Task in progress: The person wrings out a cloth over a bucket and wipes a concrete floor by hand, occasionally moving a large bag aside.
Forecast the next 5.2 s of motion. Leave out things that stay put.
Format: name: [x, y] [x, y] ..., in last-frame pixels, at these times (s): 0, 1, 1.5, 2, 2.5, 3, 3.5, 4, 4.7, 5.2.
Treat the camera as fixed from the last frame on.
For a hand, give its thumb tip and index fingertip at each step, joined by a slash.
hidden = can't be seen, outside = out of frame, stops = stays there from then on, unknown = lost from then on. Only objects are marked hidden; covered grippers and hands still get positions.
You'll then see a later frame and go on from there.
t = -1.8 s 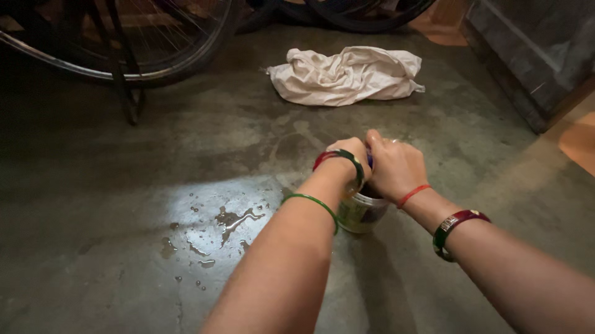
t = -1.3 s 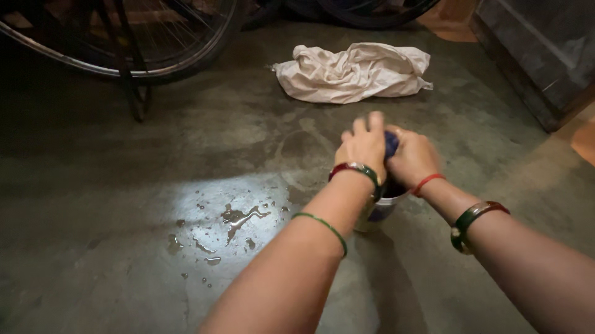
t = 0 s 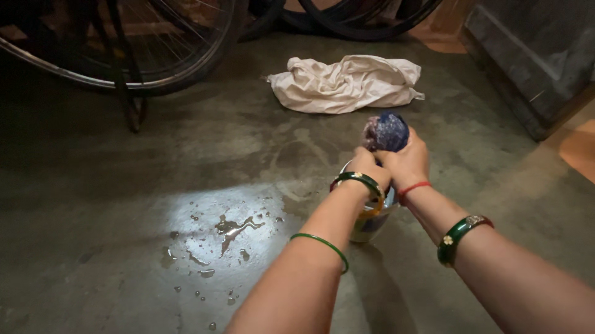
blue, maroon and beige cloth: [385, 137] [416, 130] [396, 131] [391, 136] [398, 135] [397, 136] [395, 123] [285, 121] [236, 165] [232, 130]
left hand: [384, 169]/[360, 154] [394, 174]/[388, 170] [376, 172]/[371, 164] [389, 183]/[380, 175] [388, 191]/[383, 179] [390, 193]/[385, 182] [392, 175]/[363, 131] [264, 130]/[244, 121] [178, 162]/[159, 124] [214, 140]/[217, 134]
right hand: [375, 151]/[389, 130] [407, 132]/[404, 135] [380, 137]/[383, 135] [372, 149]/[376, 147] [385, 153]/[390, 157] [386, 154]/[388, 157] [381, 126]/[396, 117] [303, 127]/[309, 129] [259, 104]/[256, 102] outside

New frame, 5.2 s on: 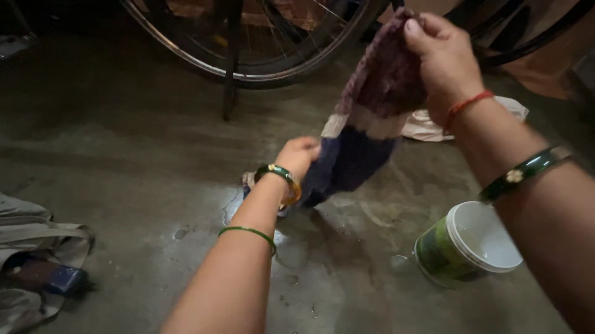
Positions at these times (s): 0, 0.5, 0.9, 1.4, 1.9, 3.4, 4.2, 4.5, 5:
blue, maroon and beige cloth: [351, 144] [357, 108] [322, 212] [314, 177] [312, 159] [317, 178] [267, 203] [267, 187] [273, 157]
left hand: [324, 148]/[324, 144] [297, 151]/[291, 140] [296, 180]/[287, 185] [306, 176]/[306, 152] [305, 159]/[307, 141] [296, 195]/[298, 168] [253, 224]/[258, 193] [256, 198]/[260, 170] [260, 159]/[263, 137]
right hand: [403, 25]/[390, 23] outside [351, 177]/[349, 176] [315, 181]/[315, 156] [314, 163]/[316, 143] [304, 180]/[308, 161] [265, 215]/[273, 192] [262, 194]/[271, 172] [272, 158]/[280, 144]

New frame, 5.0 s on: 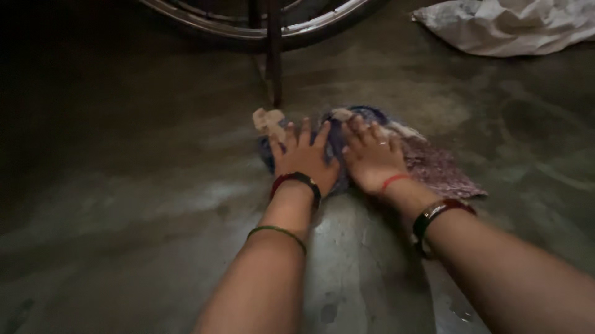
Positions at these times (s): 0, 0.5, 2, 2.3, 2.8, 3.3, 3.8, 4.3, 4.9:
blue, maroon and beige cloth: [349, 150] [333, 228] [385, 276] [310, 183] [296, 161] [307, 234] [336, 224] [329, 187] [326, 148]
left hand: [335, 162]/[324, 123] [333, 252]/[309, 208] [374, 308]/[364, 252] [303, 195]/[289, 157] [287, 175]/[272, 143] [313, 253]/[296, 210] [290, 222]/[274, 182] [323, 212]/[302, 176] [320, 174]/[298, 143]
right hand: [347, 151]/[348, 125] [341, 240]/[331, 197] [381, 295]/[389, 244] [305, 191]/[308, 154] [299, 170]/[298, 144] [338, 237]/[338, 212] [402, 230]/[410, 192] [325, 230]/[323, 184] [320, 186]/[323, 149]

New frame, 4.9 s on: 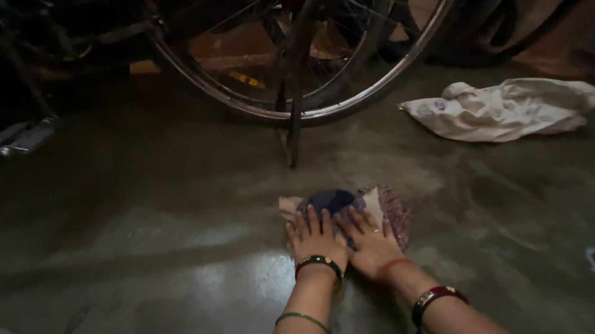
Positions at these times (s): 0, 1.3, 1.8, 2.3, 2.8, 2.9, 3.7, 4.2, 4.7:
blue, maroon and beige cloth: [344, 216] [372, 213] [369, 216] [361, 295] [269, 257] [258, 275] [265, 226] [262, 243] [260, 198]
left hand: [340, 236]/[323, 211] [365, 234]/[347, 205] [362, 238]/[344, 210] outside/[309, 277] [313, 254]/[282, 226] [310, 256]/[281, 228] [289, 245]/[263, 222] [287, 265]/[266, 230] [289, 211]/[283, 191]
right hand: [339, 246]/[341, 217] [363, 237]/[363, 213] [362, 247]/[365, 215] outside/[375, 277] [299, 265]/[300, 234] [285, 286]/[283, 251] [263, 248]/[264, 213] [307, 234]/[317, 214] [292, 236]/[303, 210]

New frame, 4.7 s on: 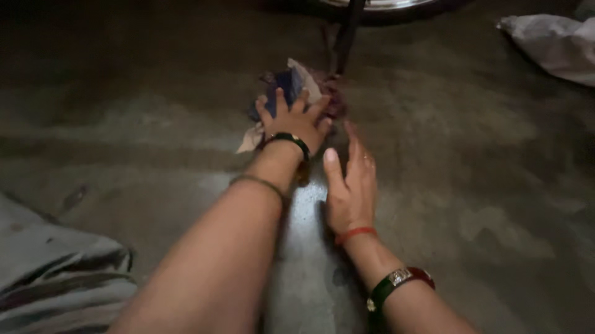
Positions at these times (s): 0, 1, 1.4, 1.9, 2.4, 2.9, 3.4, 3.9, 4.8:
blue, maroon and beige cloth: [294, 100] [251, 131] [231, 70] [163, 64] [216, 122] [206, 80] [191, 70] [184, 69] [391, 182]
left hand: [328, 124]/[324, 98] [289, 161]/[282, 130] [265, 83]/[257, 63] [191, 90]/[177, 70] [256, 146]/[247, 114] [239, 100]/[233, 76] [229, 90]/[223, 66] [208, 89]/[203, 65] [354, 187]/[336, 137]
right hand: [330, 152]/[350, 124] [306, 173]/[324, 142] [289, 181]/[305, 136] [285, 177]/[301, 133] [285, 173]/[305, 131] [246, 120]/[266, 88] [237, 107]/[219, 63] [205, 101]/[207, 64] [439, 168]/[454, 158]

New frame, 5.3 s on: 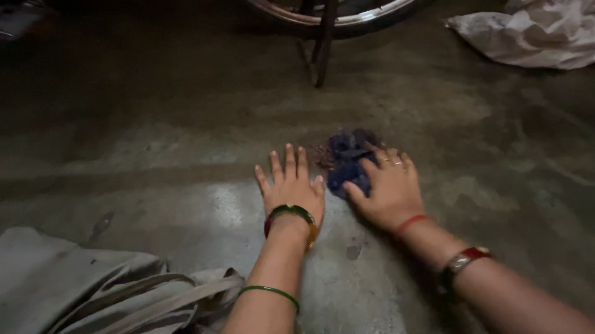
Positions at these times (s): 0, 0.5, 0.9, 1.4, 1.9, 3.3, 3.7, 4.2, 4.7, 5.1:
blue, maroon and beige cloth: [351, 162] [376, 163] [375, 161] [365, 167] [364, 189] [341, 153] [367, 167] [404, 163] [367, 161] [369, 181]
right hand: [351, 184]/[368, 158] [358, 185]/[378, 155] [359, 179]/[371, 138] [360, 179]/[373, 148] [361, 180]/[360, 169] [336, 167]/[334, 150] [356, 175]/[362, 155] [385, 183]/[392, 163] [362, 175]/[364, 151] [358, 198]/[362, 172]

